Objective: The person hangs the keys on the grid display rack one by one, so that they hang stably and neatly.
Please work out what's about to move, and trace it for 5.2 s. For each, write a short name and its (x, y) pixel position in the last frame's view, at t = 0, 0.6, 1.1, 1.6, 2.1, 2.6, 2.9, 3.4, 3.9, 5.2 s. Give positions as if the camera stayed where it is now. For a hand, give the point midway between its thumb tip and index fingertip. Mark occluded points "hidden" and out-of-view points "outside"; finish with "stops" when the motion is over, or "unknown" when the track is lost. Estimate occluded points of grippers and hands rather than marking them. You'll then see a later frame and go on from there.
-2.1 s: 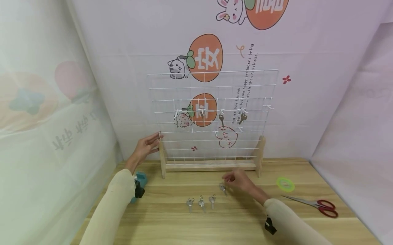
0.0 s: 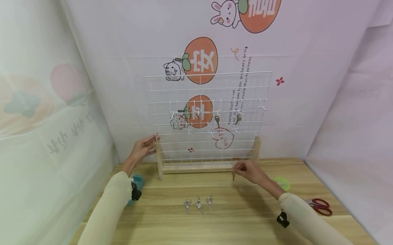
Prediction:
silver key with ring: (233, 176) (245, 160) (256, 141) (264, 123) (267, 118) (261, 115) stops
right hand: (238, 170) (250, 153) (263, 134) (271, 115) (274, 110) (275, 111) (275, 114) (267, 126) (256, 142) (225, 172)

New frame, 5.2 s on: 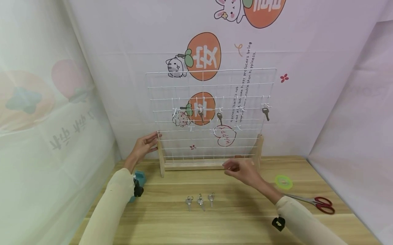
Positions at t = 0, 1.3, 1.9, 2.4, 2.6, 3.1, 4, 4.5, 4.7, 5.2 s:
silver key with ring: (189, 202) (189, 202) (188, 203) (191, 202) (192, 195) (190, 179) (193, 146) (192, 139) (192, 138) (190, 134)
right hand: (228, 170) (199, 190) (194, 197) (194, 192) (194, 188) (193, 170) (195, 139) (195, 131) stops

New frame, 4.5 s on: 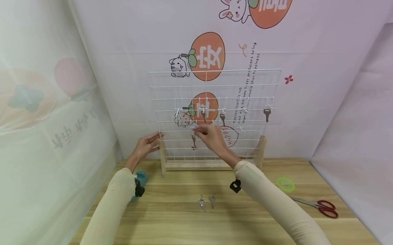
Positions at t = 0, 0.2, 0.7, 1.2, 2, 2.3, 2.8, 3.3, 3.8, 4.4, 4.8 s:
silver key with ring: (202, 203) (202, 203) (202, 203) (202, 203) (202, 203) (202, 203) (202, 203) (202, 203) (201, 203) (206, 192) (214, 179)
right hand: (197, 131) (198, 131) (199, 131) (200, 136) (205, 158) (205, 167) (204, 182) (205, 194) (204, 195) (209, 185) (217, 173)

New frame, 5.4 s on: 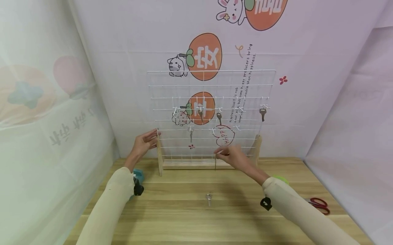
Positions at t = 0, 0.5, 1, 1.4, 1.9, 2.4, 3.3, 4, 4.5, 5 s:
silver key with ring: (216, 162) (215, 144) (214, 141) (215, 142) (213, 138) stops
right hand: (219, 155) (218, 138) (218, 135) (219, 135) (220, 135) (221, 144) (222, 171) (217, 188) (215, 193) (215, 194)

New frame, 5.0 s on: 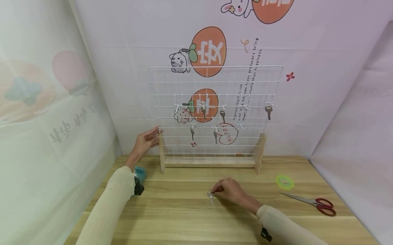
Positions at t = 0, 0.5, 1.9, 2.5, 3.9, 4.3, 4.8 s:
silver key with ring: (211, 196) (210, 196) (216, 193) (225, 185) (244, 149) (244, 138) (244, 136)
right hand: (217, 193) (218, 193) (222, 188) (229, 181) (248, 144) (250, 132) (249, 128)

